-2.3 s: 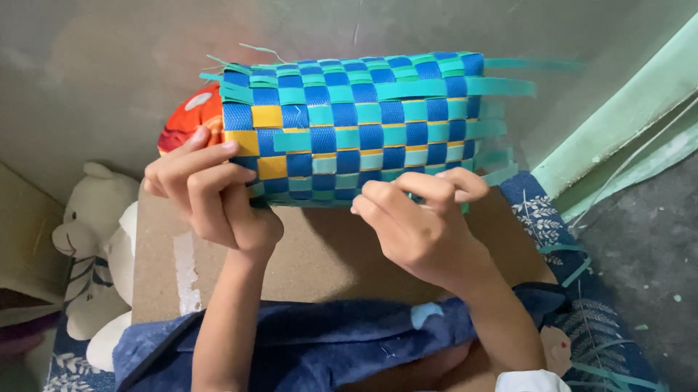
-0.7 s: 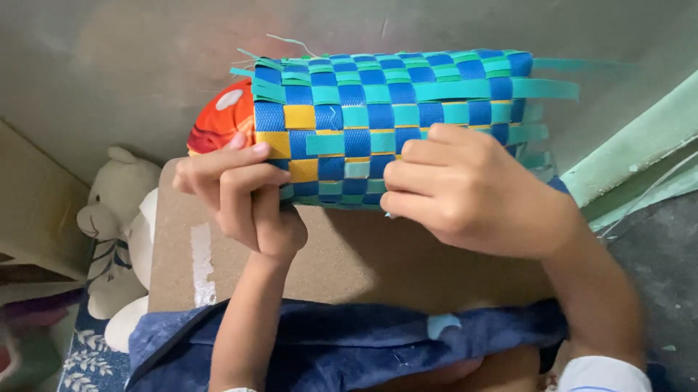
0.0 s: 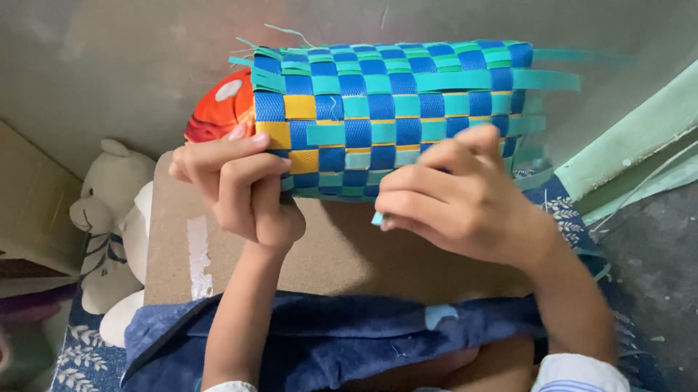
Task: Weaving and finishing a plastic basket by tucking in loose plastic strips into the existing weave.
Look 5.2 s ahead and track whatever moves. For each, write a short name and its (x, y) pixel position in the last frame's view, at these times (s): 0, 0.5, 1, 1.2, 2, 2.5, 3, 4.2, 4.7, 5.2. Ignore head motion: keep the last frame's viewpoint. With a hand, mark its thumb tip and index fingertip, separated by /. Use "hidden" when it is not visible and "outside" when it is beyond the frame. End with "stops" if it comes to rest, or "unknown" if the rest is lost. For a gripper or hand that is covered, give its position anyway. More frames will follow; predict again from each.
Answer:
blue and teal woven plastic basket: (390, 122) (396, 121) (394, 123) (394, 125) (394, 122) (390, 119) (391, 116) (395, 129) (393, 133) (398, 136)
left hand: (270, 166)/(285, 172) (280, 170)/(295, 175) (277, 173)/(292, 176) (278, 172)/(295, 176) (280, 170)/(297, 175) (277, 167)/(294, 170) (280, 168)/(292, 184) (283, 183)/(292, 198) (288, 202)/(303, 210) (294, 205)/(308, 205)
right hand: (379, 205)/(380, 201) (408, 210)/(410, 208) (397, 200)/(411, 216) (396, 201)/(407, 217) (378, 206)/(454, 159) (394, 178)/(453, 106) (388, 181)/(444, 74) (368, 199)/(342, 185) (362, 205)/(356, 212) (341, 234)/(345, 216)

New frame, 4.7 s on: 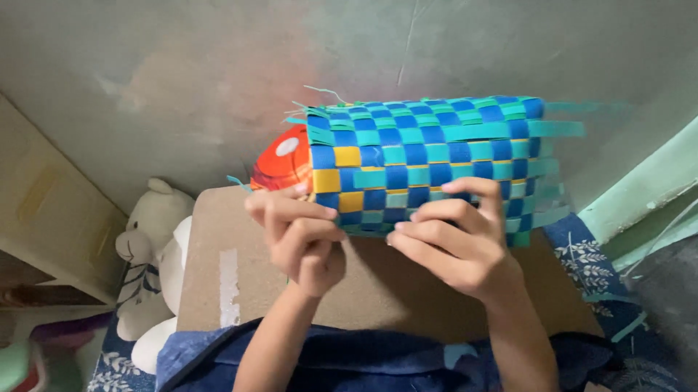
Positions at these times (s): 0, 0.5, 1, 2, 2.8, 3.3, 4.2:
right hand: (395, 231)/(390, 237) (375, 257)/(379, 241) (394, 240)/(402, 239) (385, 218)/(394, 236) (384, 225)/(431, 196) (391, 224)/(382, 142) (390, 217)/(397, 156)

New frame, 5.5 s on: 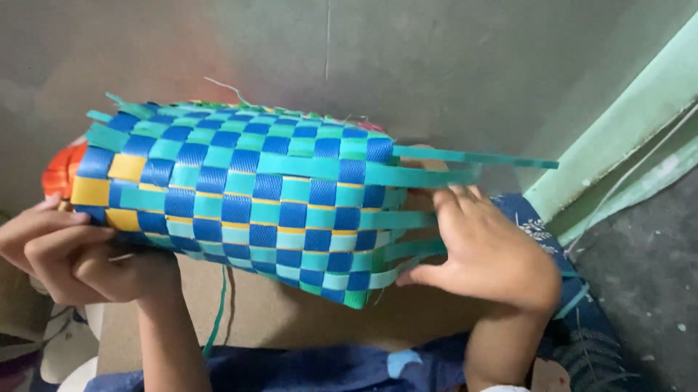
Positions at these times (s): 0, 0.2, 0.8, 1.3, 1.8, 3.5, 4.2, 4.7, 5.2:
blue and teal woven plastic basket: (238, 196) (233, 194) (208, 188) (248, 194) (241, 191) (248, 183) (256, 189) (259, 187) (256, 179)
left hand: (88, 253)/(103, 244) (85, 249)/(96, 243) (48, 256)/(70, 240) (97, 248)/(108, 239) (93, 248)/(106, 238) (92, 242)/(113, 239) (104, 251)/(124, 248) stops
right hand: (409, 279)/(436, 201) (408, 265)/(433, 141) (489, 391)/(451, 383) (411, 281)/(422, 239) (521, 226)/(450, 165) unknown

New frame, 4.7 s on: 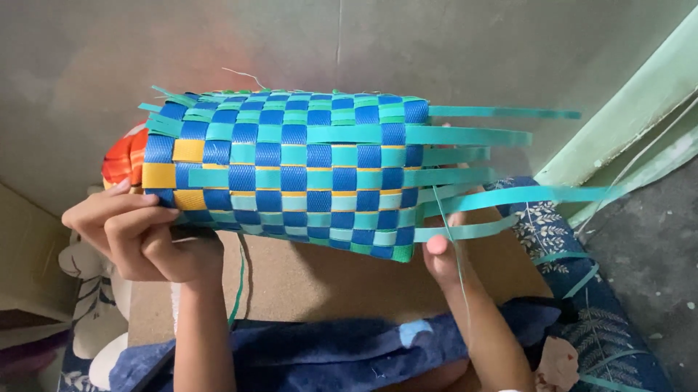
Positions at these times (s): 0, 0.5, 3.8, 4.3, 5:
blue and teal woven plastic basket: (287, 170) (284, 162) hidden hidden (290, 145)
loose light teal plastic strip: hidden hidden (533, 258) (568, 280) (633, 224)
right hand: (436, 249)/(449, 165) (476, 204)/(504, 62) (504, 315)/(531, 324) (537, 332)/(546, 325) (561, 307)/(583, 289)

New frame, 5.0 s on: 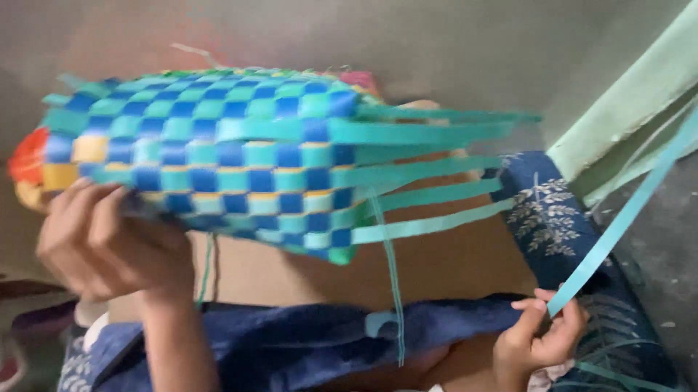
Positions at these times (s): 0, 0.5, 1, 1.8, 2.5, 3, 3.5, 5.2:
blue and teal woven plastic basket: (209, 161) (190, 199) (145, 202) (145, 203) (140, 191) (141, 182) (137, 183) (108, 191)
loose light teal plastic strip: (624, 218) (554, 306) (429, 268) (373, 336) (386, 322) (481, 242) (378, 212) (324, 274)
left hand: (123, 195)/(126, 188) (127, 226)/(115, 170) (140, 295)/(148, 266) (139, 277)/(155, 267) (130, 272)/(144, 264) (129, 253)/(137, 250) (125, 250)/(135, 245) (33, 225)/(46, 221)
right hand: (539, 310)/(562, 292) outside (394, 338)/(402, 340) (353, 231)/(359, 217) (358, 196)/(361, 168) (545, 266)/(501, 192) (401, 254)/(365, 246) unknown

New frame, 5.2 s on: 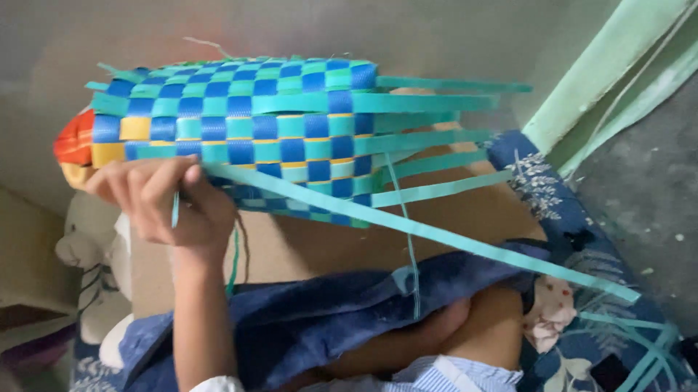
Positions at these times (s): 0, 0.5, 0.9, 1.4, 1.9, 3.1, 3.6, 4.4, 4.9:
blue and teal woven plastic basket: (238, 137) (235, 147) (240, 152) (237, 149) (238, 138) (250, 161) (250, 166) (244, 175) (220, 178)
loose light teal plastic strip: (387, 221) (317, 248) (323, 248) (301, 237) (336, 297) (501, 263) (493, 275) (408, 275) (404, 322)
left hand: (190, 161)/(190, 163) (170, 170)/(165, 170) (178, 172)/(182, 177) (175, 175)/(179, 180) (271, 229)/(271, 224) (269, 253)/(266, 200) (258, 262)/(264, 201) (230, 272)/(251, 205) (181, 230)/(148, 288)

